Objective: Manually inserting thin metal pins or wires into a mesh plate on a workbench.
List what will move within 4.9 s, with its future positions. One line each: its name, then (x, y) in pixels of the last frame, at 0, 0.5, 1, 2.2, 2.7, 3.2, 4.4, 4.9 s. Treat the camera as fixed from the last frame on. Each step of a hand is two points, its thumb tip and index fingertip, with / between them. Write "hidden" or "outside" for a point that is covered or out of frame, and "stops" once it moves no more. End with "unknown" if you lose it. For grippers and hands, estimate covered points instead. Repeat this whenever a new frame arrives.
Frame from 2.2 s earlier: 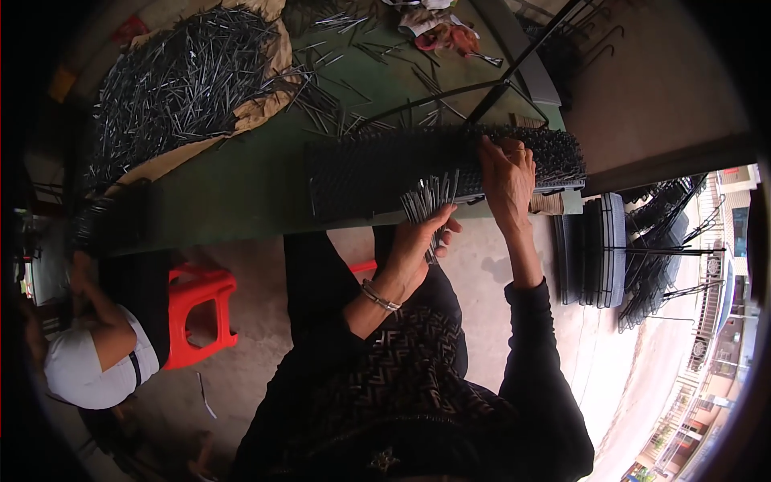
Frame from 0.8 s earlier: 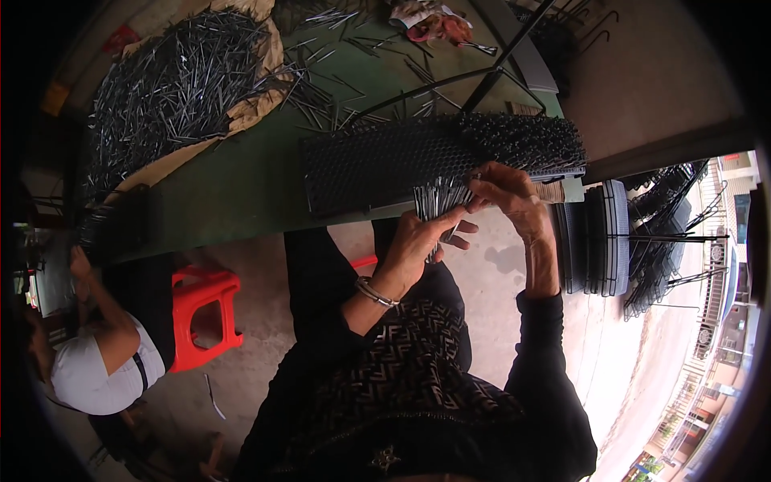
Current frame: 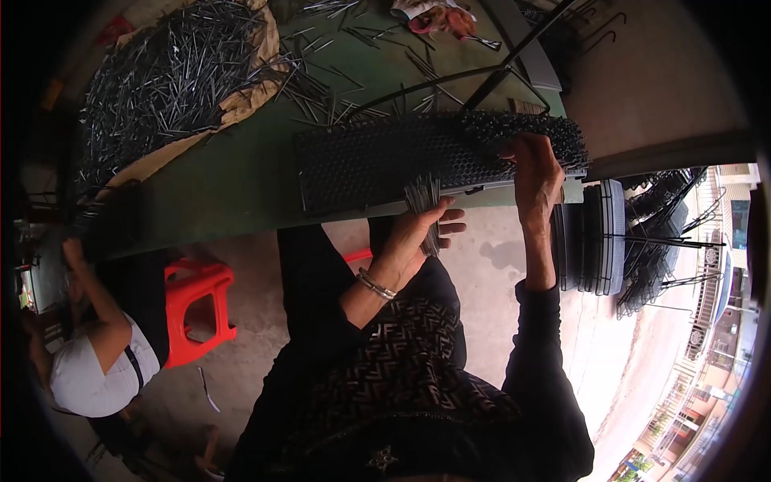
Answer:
left hand: (445, 200)/(451, 203) (442, 198)/(451, 196) (440, 198)/(447, 202) (462, 210)/(464, 211) (437, 201)/(445, 202) (437, 202)/(443, 204) (447, 204)/(449, 204) (440, 204)/(448, 207)
right hand: (519, 143)/(515, 138) (512, 138)/(510, 135) (498, 138)/(496, 134) (472, 188)/(469, 190) (522, 156)/(518, 151) (513, 151)/(509, 147) (526, 174)/(524, 174) (532, 167)/(528, 164)

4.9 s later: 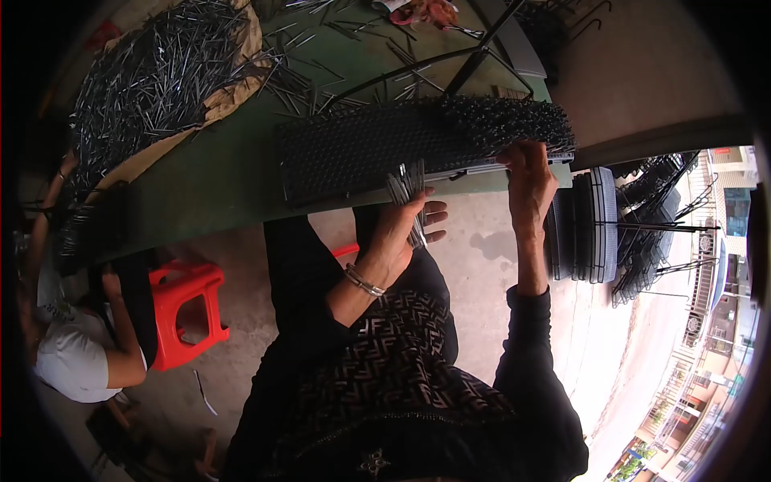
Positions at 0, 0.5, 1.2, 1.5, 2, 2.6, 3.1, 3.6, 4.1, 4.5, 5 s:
bundle of thin metal pins: (410, 193) (416, 189) (416, 195) (414, 192) (402, 188) (407, 187) (402, 183) (402, 182) (395, 182) (398, 183) (400, 187)
left hand: (425, 190)/(433, 193) (432, 190)/(442, 195) (440, 195)/(447, 193) (437, 193)/(445, 194) (418, 180)/(434, 185) (421, 188)/(432, 190) (418, 185)/(429, 190) (416, 181)/(427, 187) (414, 181)/(425, 185) (424, 182)/(430, 182) (413, 185)/(424, 188)
right hand: (517, 150)/(514, 147) (498, 143)/(498, 134) (454, 166)/(452, 161) (448, 168)/(446, 171) (480, 115)/(474, 110) (463, 91)/(460, 91) (446, 89)/(447, 85) (440, 93)/(440, 90) (437, 116)/(441, 120) (441, 153)/(435, 157) (475, 103)/(474, 100)

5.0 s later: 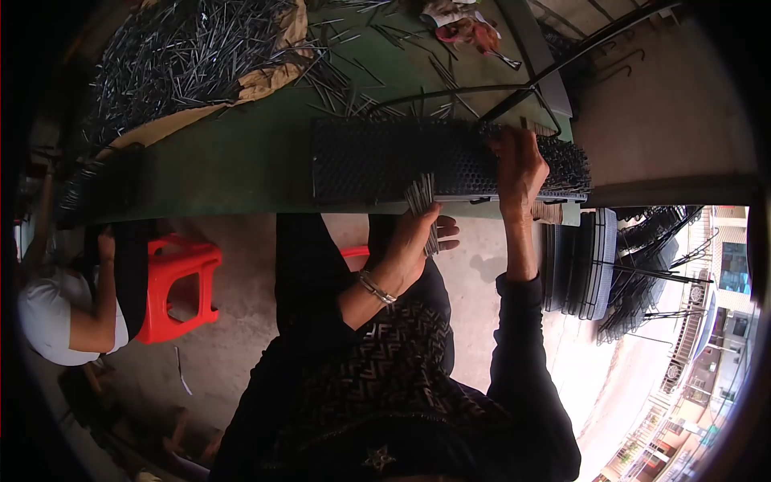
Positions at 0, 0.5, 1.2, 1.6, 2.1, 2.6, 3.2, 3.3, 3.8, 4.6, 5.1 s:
right hand: (508, 134)/(507, 131) (489, 137)/(492, 127) (482, 179)/(475, 178) (487, 173)/(477, 175) (484, 181)/(479, 179) (517, 153)/(514, 149) (517, 148)/(513, 147) (512, 150)/(510, 147) (496, 153)/(496, 138) (520, 171)/(517, 168) (518, 157)/(515, 155)

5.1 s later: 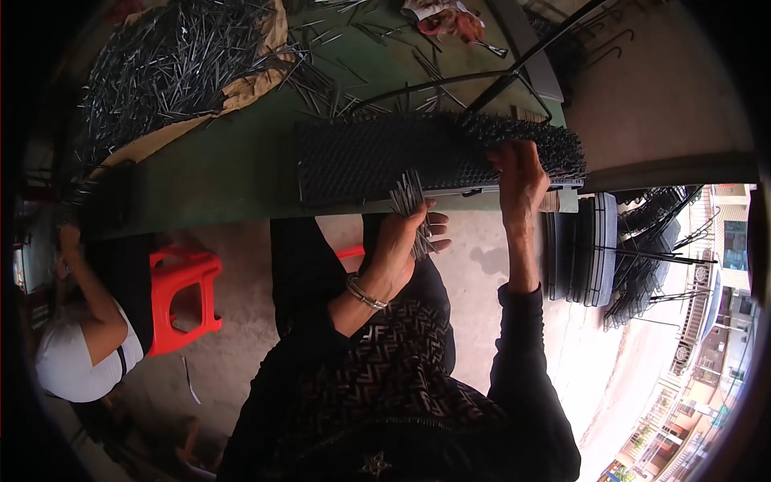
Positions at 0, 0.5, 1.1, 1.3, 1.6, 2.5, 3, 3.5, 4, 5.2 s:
bundle of thin metal pins: (411, 201) (416, 198) (421, 205) (422, 206) (416, 205) (418, 195) (436, 213) (443, 216) (439, 222) (433, 212)
left hand: (424, 202)/(434, 206) (430, 201)/(439, 207) (440, 208)/(448, 206) (442, 212)/(450, 209) (436, 203)/(445, 208) (428, 202)/(440, 205) (451, 217)/(463, 221) (452, 229)/(456, 240) (457, 228)/(451, 250) (451, 217)/(455, 230)
right hand: (508, 146)/(505, 144) (499, 148)/(498, 142) (450, 186)/(448, 186) (454, 187)/(450, 189) (488, 182)/(483, 180) (501, 155)/(499, 150) (466, 190)/(460, 192) (476, 197)/(468, 202) (478, 210)/(468, 214) (514, 192)/(503, 193)

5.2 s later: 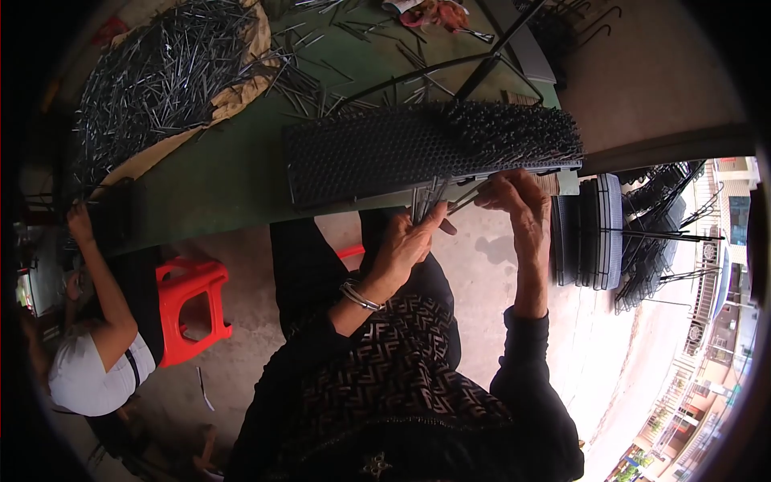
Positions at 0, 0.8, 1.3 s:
bundle of thin metal pins: (426, 204) (409, 196) (415, 190)
left hand: (444, 207)/(450, 220) (421, 195)/(433, 200) (431, 195)/(442, 202)
right hand: (506, 177)/(495, 179) (504, 157)/(501, 153) (469, 176)/(471, 159)

